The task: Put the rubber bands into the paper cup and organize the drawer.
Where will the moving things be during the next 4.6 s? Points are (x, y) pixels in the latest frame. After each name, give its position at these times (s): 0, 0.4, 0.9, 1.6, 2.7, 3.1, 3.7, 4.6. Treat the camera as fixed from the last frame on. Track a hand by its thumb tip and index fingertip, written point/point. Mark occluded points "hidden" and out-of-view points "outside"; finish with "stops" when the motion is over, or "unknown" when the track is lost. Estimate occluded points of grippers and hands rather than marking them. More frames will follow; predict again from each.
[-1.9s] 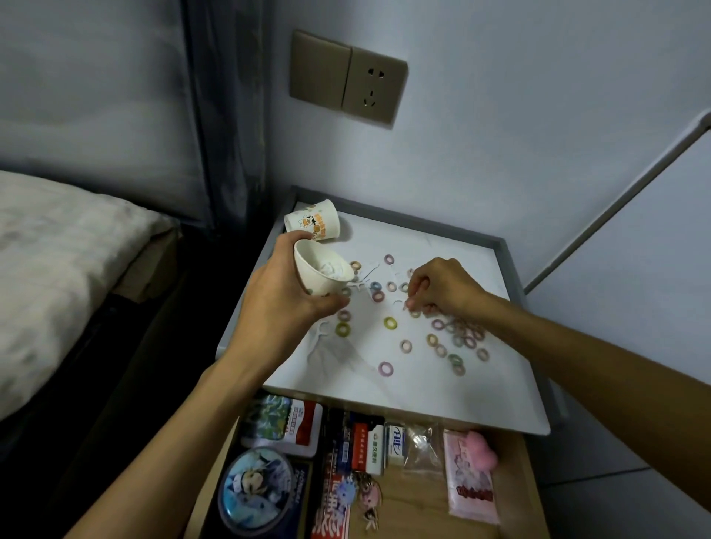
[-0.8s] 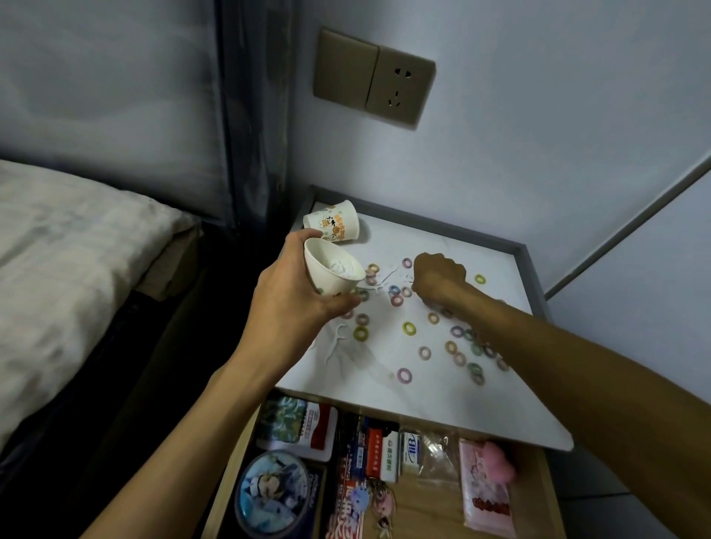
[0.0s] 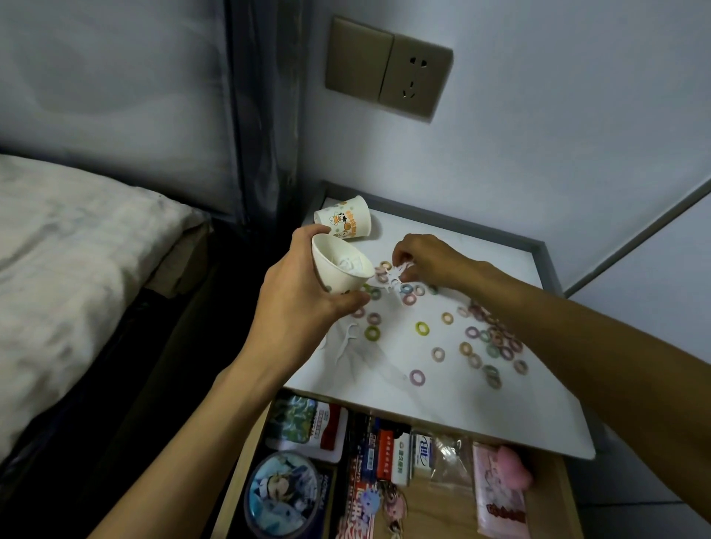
paper cup of floss picks: (341, 264) (341, 267) (343, 268) (352, 282) (307, 253) (288, 250) (297, 255) (282, 253)
bunch of white floss picks: hidden hidden hidden hidden (397, 282) (345, 302) (375, 269) (321, 222)
left hand: (371, 297)/(334, 227) (369, 299)/(332, 230) (370, 299)/(336, 231) (385, 312)/(357, 240) (344, 284)/(300, 216) (326, 277)/(278, 210) (335, 287)/(290, 217) (318, 286)/(275, 218)
right hand: (402, 277)/(397, 264) (405, 282)/(403, 274) (407, 282)/(406, 274) (359, 280)/(345, 285) (407, 286)/(412, 285) (351, 304)/(341, 293) (376, 273)/(373, 267) (327, 222)/(318, 214)

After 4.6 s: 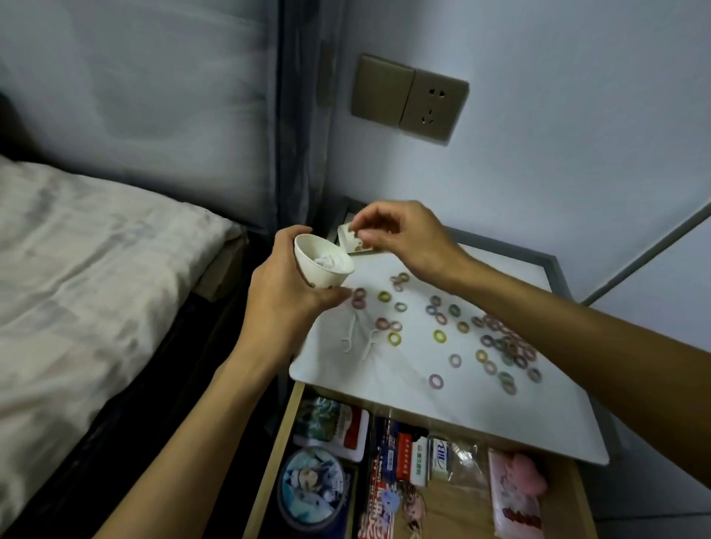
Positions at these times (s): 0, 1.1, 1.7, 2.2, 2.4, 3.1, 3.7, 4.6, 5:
paper cup of floss picks: (322, 262) (330, 264) (388, 288) (491, 414) (495, 476) outside outside stops
paper cup with orange cartoon print: (352, 239) (352, 239) (352, 239) (352, 239) (352, 239) (352, 239) (352, 239) (363, 233) (382, 250)
pair of white floss picks: (360, 339) (368, 234) hidden hidden hidden hidden hidden hidden hidden
left hand: (350, 292)/(314, 231) (359, 294)/(322, 232) (417, 328)/(389, 258) (524, 447)/(481, 371) (497, 461)/(493, 456) outside outside/(478, 514) (342, 278)/(339, 267) (379, 301)/(348, 248)
right hand: (358, 236)/(350, 228) (373, 232)/(374, 228) (406, 262)/(404, 255) (519, 412)/(536, 443) (532, 468)/(571, 517) (552, 493)/(534, 485) (529, 494)/(515, 487) (382, 224)/(388, 224) (407, 240)/(399, 244)

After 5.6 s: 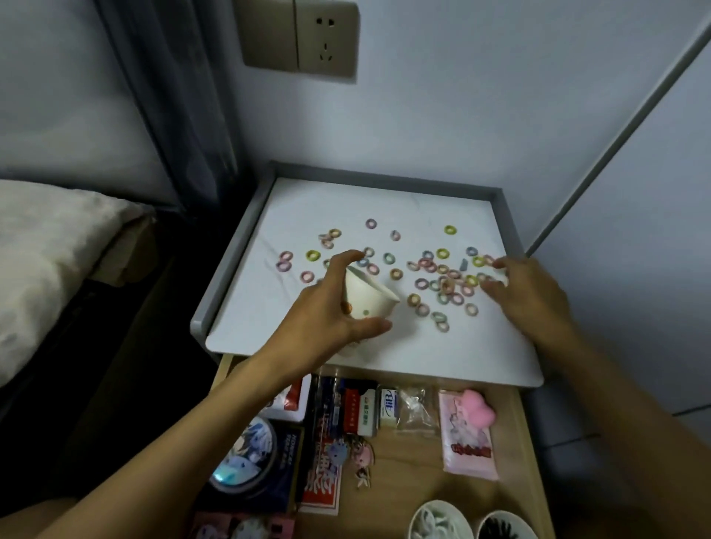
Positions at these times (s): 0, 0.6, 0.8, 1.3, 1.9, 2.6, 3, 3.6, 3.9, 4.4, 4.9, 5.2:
paper cup with orange cartoon print: (367, 298) (372, 307) (377, 307) (372, 312) (370, 310) (369, 316) (369, 308) stops
bunch of pastel rubber bands: (488, 279) (482, 255) (403, 284) hidden hidden hidden hidden hidden hidden hidden hidden hidden
bunch of pastel rubber bands: (448, 286) (448, 286) (448, 285) (449, 283) (450, 281) (372, 298) hidden hidden hidden hidden hidden hidden
bunch of pastel rubber bands: (478, 260) (478, 260) (478, 260) (478, 260) (478, 260) (478, 260) (478, 260) (454, 271) (448, 246) hidden hidden hidden
bunch of pastel rubber bands: hidden hidden hidden hidden hidden hidden (449, 286) (449, 286) (449, 286) (443, 287) (437, 289) (438, 257)
left hand: (390, 324)/(365, 251) (393, 335)/(372, 262) (396, 342)/(374, 263) (400, 349)/(372, 263) (395, 344)/(368, 263) (399, 346)/(373, 264) (393, 341)/(364, 260) stops
right hand: (483, 281)/(493, 265) (479, 254)/(475, 255) (397, 291)/(388, 283) (390, 298)/(381, 295) (463, 280)/(449, 277) (371, 315)/(353, 299) (471, 261)/(477, 244) (457, 273)/(451, 268) (450, 253)/(445, 244) (420, 271)/(406, 261) (439, 290)/(433, 288) (436, 261)/(432, 258)

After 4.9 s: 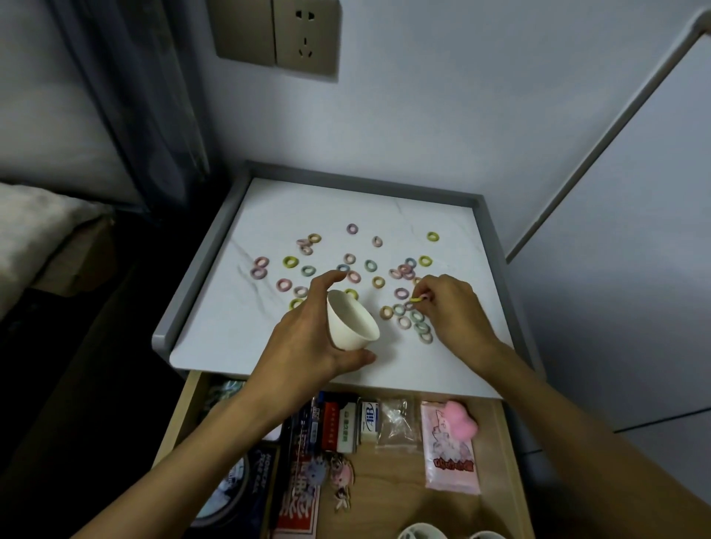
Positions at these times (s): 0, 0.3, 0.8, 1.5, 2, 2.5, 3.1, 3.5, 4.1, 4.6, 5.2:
paper cup with orange cartoon print: (350, 321) (351, 320) (348, 318) (347, 318) (343, 321) (341, 319) (340, 330) (344, 320) (345, 321) (341, 323) (339, 306)
bunch of pastel rubber bands: (420, 298) (422, 266) hidden hidden hidden hidden hidden hidden hidden hidden hidden
bunch of pastel rubber bands: hidden (422, 314) (422, 314) (408, 273) hidden hidden hidden hidden hidden hidden hidden
bunch of pastel rubber bands: hidden (396, 315) (396, 315) (396, 315) (396, 315) (375, 317) (340, 316) hidden hidden hidden hidden
bunch of pastel rubber bands: (405, 270) (405, 270) (405, 270) (405, 270) (405, 270) (405, 270) (405, 270) (405, 270) (399, 300) (351, 308) hidden
left hand: (375, 358)/(346, 272) (377, 357)/(345, 269) (374, 354)/(342, 267) (374, 355)/(342, 269) (369, 358)/(339, 270) (366, 353)/(334, 268) (371, 358)/(343, 269) (369, 354)/(339, 268) (370, 355)/(339, 270) (374, 355)/(343, 267) (367, 340)/(332, 253)
right hand: (422, 300)/(416, 297) (419, 270)/(416, 267) (429, 282)/(424, 273) (404, 280)/(402, 276) (410, 324)/(407, 294) (380, 318)/(375, 317) (343, 326)/(324, 317) (406, 282)/(406, 258) (402, 296)/(400, 292) (355, 319)/(339, 305) (426, 243)/(439, 224)

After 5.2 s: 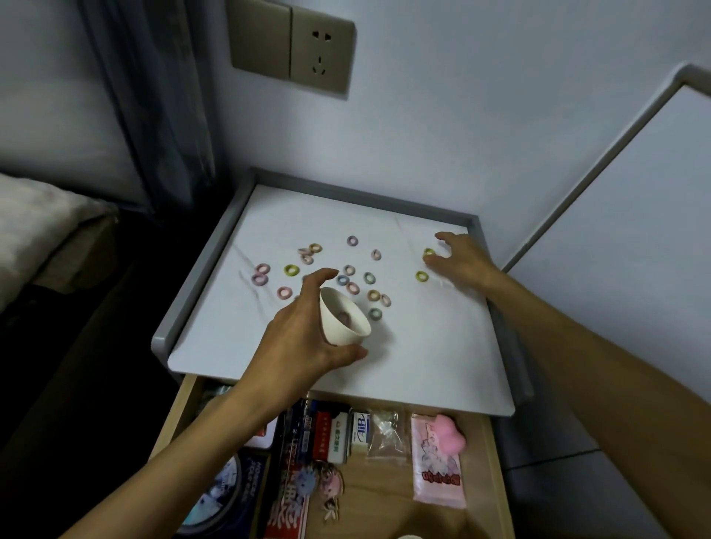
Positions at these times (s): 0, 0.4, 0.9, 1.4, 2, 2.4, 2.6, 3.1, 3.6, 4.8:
paper cup with orange cartoon print: (342, 318) (341, 316) (332, 311) (324, 317) (297, 293) (290, 294) (292, 294) (255, 279) (235, 271) (174, 256)
bunch of yellow rubber bands: (429, 253) (416, 284) (382, 297) (323, 302) hidden hidden hidden hidden hidden hidden
bunch of pastel rubber bands: (369, 278) (369, 278) (369, 278) (358, 279) (347, 280) (340, 265) (292, 257) hidden hidden hidden
left hand: (367, 352)/(338, 266) (366, 351)/(337, 265) (359, 348)/(330, 259) (358, 346)/(326, 259) (328, 323)/(289, 244) (323, 325)/(283, 244) (323, 324)/(282, 244) (291, 306)/(242, 229) (271, 295)/(220, 223) (215, 282)/(157, 210)
right hand: (423, 259)/(436, 241) (413, 294)/(409, 289) (377, 303)/(377, 299) (326, 315)/(307, 294) (344, 291)/(342, 279) (343, 267)/(343, 267) (303, 267)/(299, 262) (340, 244)/(351, 236) (314, 261)/(306, 264) (252, 278)/(258, 254)

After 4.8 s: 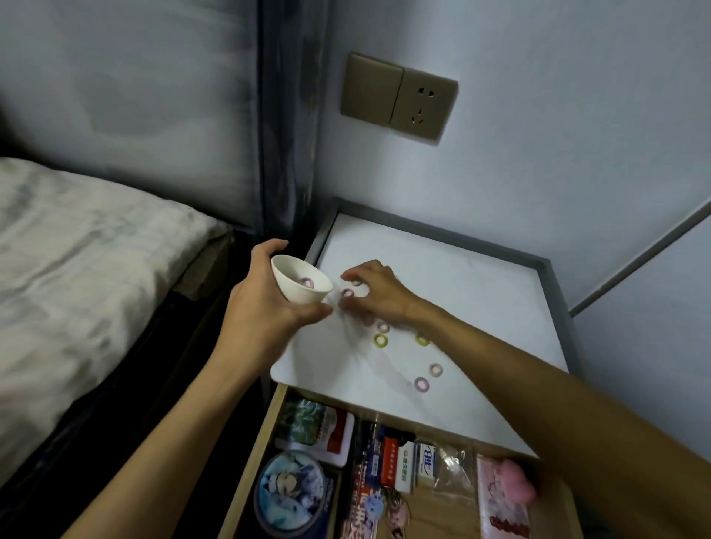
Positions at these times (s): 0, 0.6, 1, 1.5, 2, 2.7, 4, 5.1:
paper cup with orange cartoon print: (300, 281) (276, 271) (274, 269) (293, 280) (322, 293) (318, 289) (327, 295) (362, 314)
bunch of pink rubber bands: (348, 293) (332, 296) (311, 317) (342, 298) (319, 298) hidden hidden hidden
bunch of pastel rubber bands: (381, 333) (381, 333) (381, 333) (381, 333) (381, 333) (372, 335) (383, 330) (365, 317)
left hand: (332, 307)/(290, 240) (311, 292)/(262, 227) (309, 290)/(258, 226) (326, 303)/(280, 235) (352, 326)/(312, 247) (347, 318)/(304, 242) (357, 325)/(316, 250) (389, 347)/(354, 266)
right hand: (340, 302)/(344, 280) (343, 301)/(333, 294) (314, 339)/(306, 311) (358, 298)/(347, 298) (328, 272)/(312, 261) (369, 330)/(365, 330) (378, 340)/(371, 340) (416, 333)/(420, 328)

